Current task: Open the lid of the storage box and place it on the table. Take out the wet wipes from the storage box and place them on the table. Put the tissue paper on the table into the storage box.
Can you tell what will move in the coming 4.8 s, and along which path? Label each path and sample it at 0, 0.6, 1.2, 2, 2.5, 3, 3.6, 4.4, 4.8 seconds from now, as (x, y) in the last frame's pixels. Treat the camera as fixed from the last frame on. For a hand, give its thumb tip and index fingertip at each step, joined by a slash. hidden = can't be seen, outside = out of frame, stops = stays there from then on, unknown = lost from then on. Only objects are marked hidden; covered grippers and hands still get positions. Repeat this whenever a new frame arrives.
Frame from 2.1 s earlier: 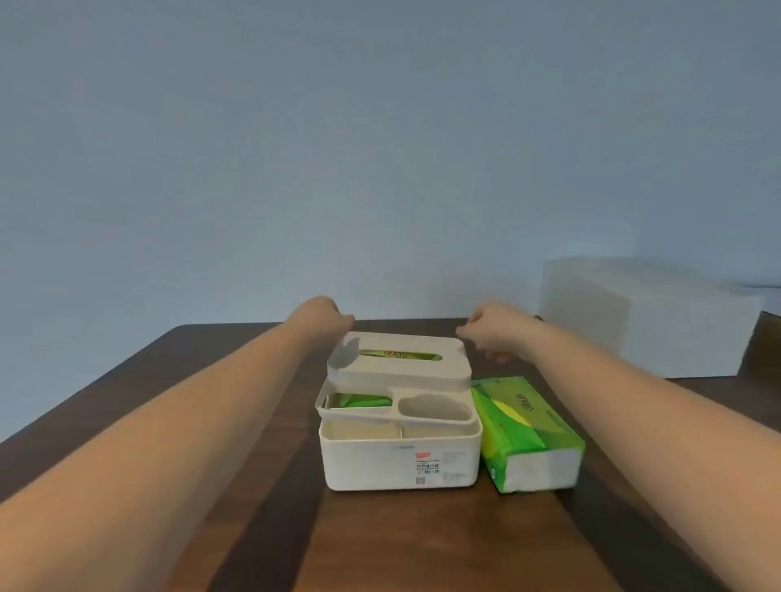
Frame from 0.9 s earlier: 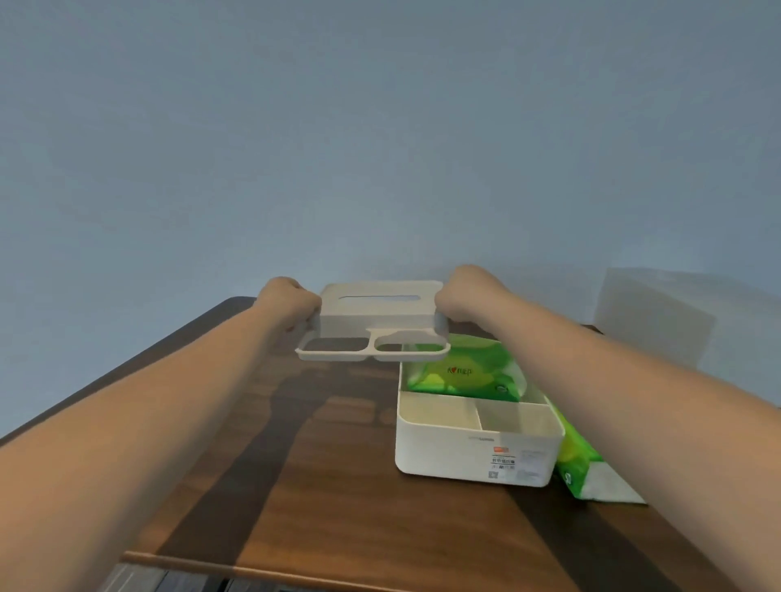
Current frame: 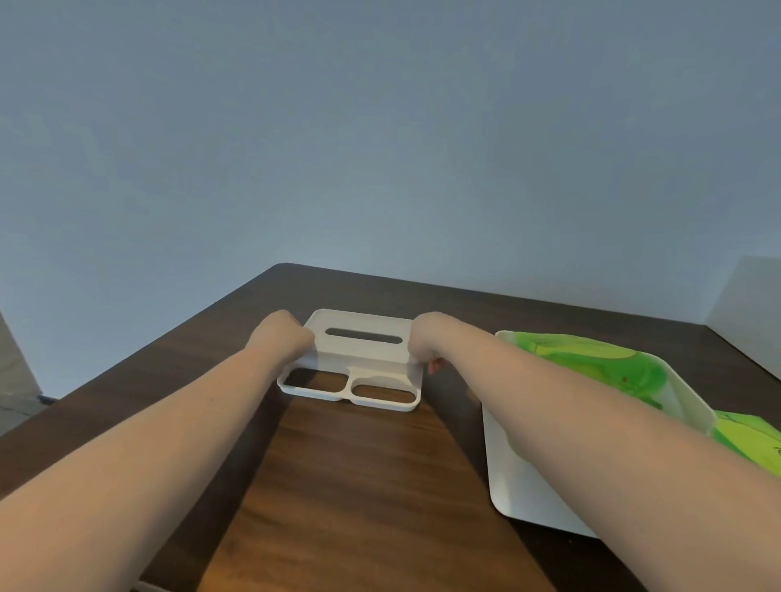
white slotted box lid: (356, 356) (391, 368) (391, 368) (391, 368) (391, 368) (391, 368) (391, 368) (358, 362) (346, 366)
green wet wipes pack: (592, 364) (592, 364) (623, 394) (595, 284) (499, 296) (481, 305) (477, 325) stops
green tissue paper pack: (749, 441) (749, 441) (749, 441) outside (747, 348) (632, 389) (638, 398) (631, 386) (631, 386)
left hand: (294, 338)/(297, 341) (347, 317)/(352, 319) (578, 372)/(548, 328) (503, 262)/(496, 269) (433, 291)/(440, 296) (427, 290)/(434, 289) (430, 304)/(421, 291) (321, 335)/(306, 325) (304, 334)/(292, 324)
right hand: (421, 358)/(427, 357) (457, 326)/(457, 346) (711, 388)/(705, 364) (705, 474)/(710, 399) (692, 337)/(687, 249) (597, 412)/(520, 337) (556, 348)/(532, 324) (408, 351)/(413, 350) (392, 348)/(403, 340)

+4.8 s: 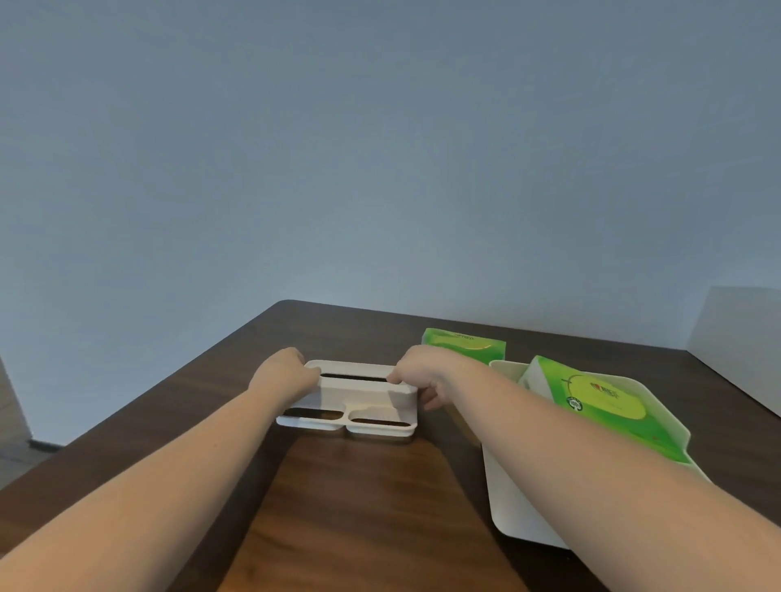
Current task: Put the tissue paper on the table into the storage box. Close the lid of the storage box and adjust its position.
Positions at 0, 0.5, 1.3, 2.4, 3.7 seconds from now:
white slotted box lid: (351, 395) (391, 359) (586, 418) (585, 420) (613, 433)
white storage box: (537, 474) (537, 474) (537, 474) (537, 474) (571, 483)
left hand: (310, 366)/(298, 357) (323, 326)/(313, 339) (486, 379)/(496, 379) (504, 390)/(503, 361) (500, 452)/(494, 489)
right hand: (394, 378)/(403, 370) (441, 333)/(440, 333) (632, 395)/(649, 409) (629, 381)/(623, 384) (721, 511)/(715, 542)

